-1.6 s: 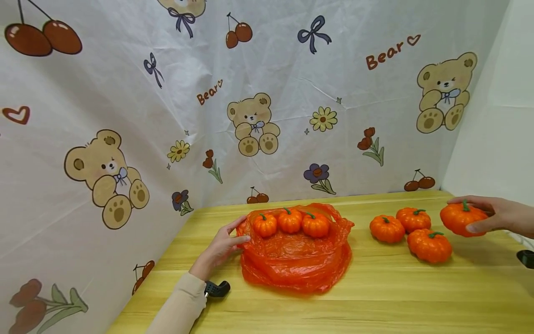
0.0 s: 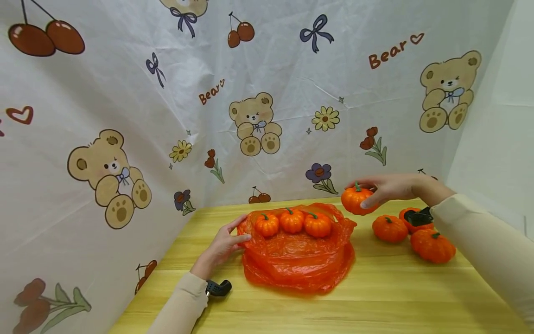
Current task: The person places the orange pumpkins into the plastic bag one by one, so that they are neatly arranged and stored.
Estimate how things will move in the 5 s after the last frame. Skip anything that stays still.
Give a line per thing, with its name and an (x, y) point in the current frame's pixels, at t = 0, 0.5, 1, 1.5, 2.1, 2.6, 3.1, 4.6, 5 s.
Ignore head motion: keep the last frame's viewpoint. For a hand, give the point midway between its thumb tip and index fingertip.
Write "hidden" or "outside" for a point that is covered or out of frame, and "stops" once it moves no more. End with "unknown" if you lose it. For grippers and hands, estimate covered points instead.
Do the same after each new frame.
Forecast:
small orange pumpkin: (358, 199) (333, 204) (307, 211) (289, 219) (276, 229) (268, 236) (264, 239) stops
right hand: (357, 200) (333, 204) (307, 213) (289, 220) (276, 231) (269, 238) (265, 242) (292, 224) (309, 223)

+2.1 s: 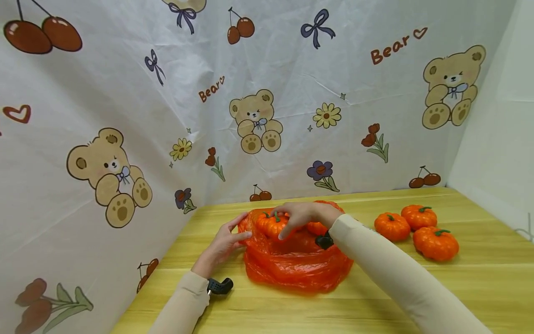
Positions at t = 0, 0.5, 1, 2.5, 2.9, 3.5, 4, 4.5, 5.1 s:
small orange pumpkin: (277, 227) (270, 234) (265, 238) stops
right hand: (277, 230) (270, 236) (266, 240) (294, 222) (310, 221) (342, 221) (369, 220) (402, 217) (425, 221)

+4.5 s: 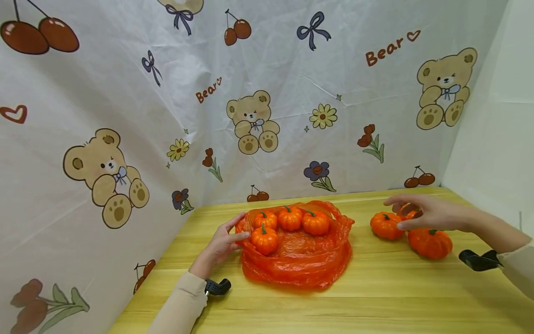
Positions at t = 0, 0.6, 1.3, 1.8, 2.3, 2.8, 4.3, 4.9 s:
small orange pumpkin: (431, 243) (431, 243) (430, 244) (429, 243) (429, 243) (430, 242) (401, 220) (373, 211)
right hand: (397, 216) (420, 220) (425, 236) (425, 241) (426, 244) (427, 242) (395, 219) (370, 212)

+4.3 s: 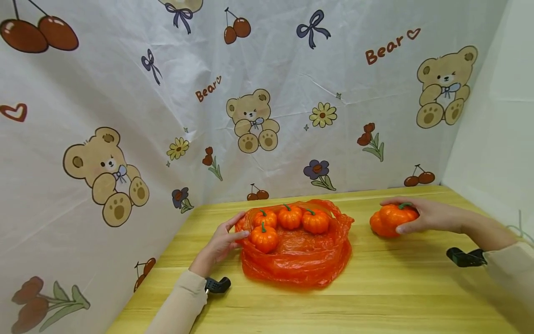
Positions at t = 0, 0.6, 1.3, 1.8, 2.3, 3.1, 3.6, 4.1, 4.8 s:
small orange pumpkin: (400, 218) (372, 209) (341, 206) (324, 210) (307, 212) (290, 223) (290, 233) stops
right hand: (394, 217) (369, 211) (337, 211) (322, 212) (304, 214) (288, 228) (289, 235) (290, 236) (294, 231)

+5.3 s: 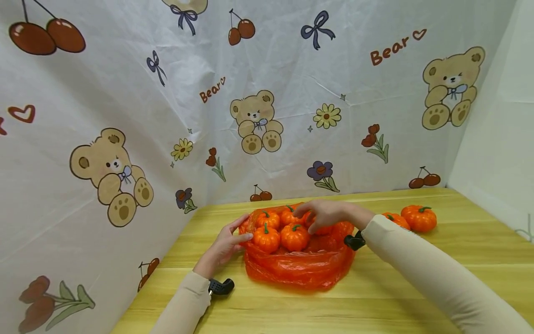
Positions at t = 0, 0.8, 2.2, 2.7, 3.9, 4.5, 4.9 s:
small orange pumpkin: (420, 219) (420, 219) (420, 219) (420, 219) (420, 218) (419, 207) (415, 201)
right hand: (305, 226) (329, 217) (405, 189) (418, 195) (418, 212) (419, 204) (413, 195)

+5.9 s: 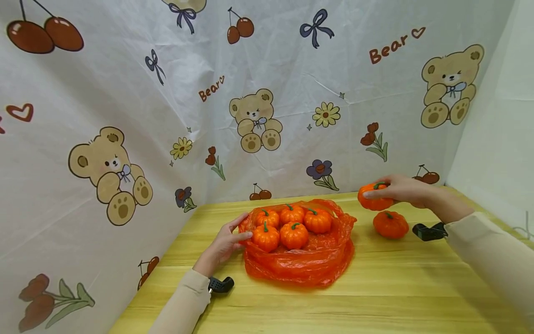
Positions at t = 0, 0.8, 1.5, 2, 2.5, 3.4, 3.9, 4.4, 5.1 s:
small orange pumpkin: (376, 197) (335, 205) (326, 228) (323, 234) stops
right hand: (371, 195) (331, 205) (319, 223) (321, 233) (322, 226) (354, 204) (378, 205) (390, 208) (388, 219)

